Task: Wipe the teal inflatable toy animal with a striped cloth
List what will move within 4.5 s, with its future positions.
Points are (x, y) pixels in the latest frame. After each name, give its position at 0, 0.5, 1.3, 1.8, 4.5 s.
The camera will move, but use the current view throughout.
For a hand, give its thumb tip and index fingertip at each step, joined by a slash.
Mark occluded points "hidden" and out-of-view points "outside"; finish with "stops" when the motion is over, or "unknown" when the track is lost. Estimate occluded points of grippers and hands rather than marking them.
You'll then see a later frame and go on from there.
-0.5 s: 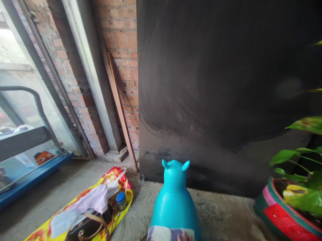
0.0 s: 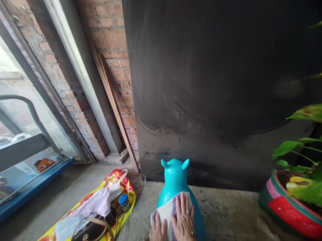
purple and white striped cloth: (170, 214) (177, 234) (178, 234) outside (180, 240)
left hand: (163, 233)/(165, 222) outside/(162, 230) (167, 239)/(175, 224) outside outside
right hand: (176, 214)/(177, 197) outside/(185, 223) (188, 236)/outside outside unknown

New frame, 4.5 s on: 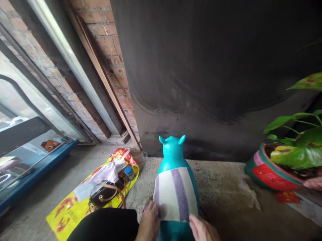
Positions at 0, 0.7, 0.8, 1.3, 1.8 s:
purple and white striped cloth: (175, 195) (172, 179) (172, 181) (173, 187) (177, 174)
left hand: (156, 215)/(162, 211) (169, 185)/(164, 175) (170, 191)/(164, 180) (173, 202)/(167, 188) (180, 186)/(176, 171)

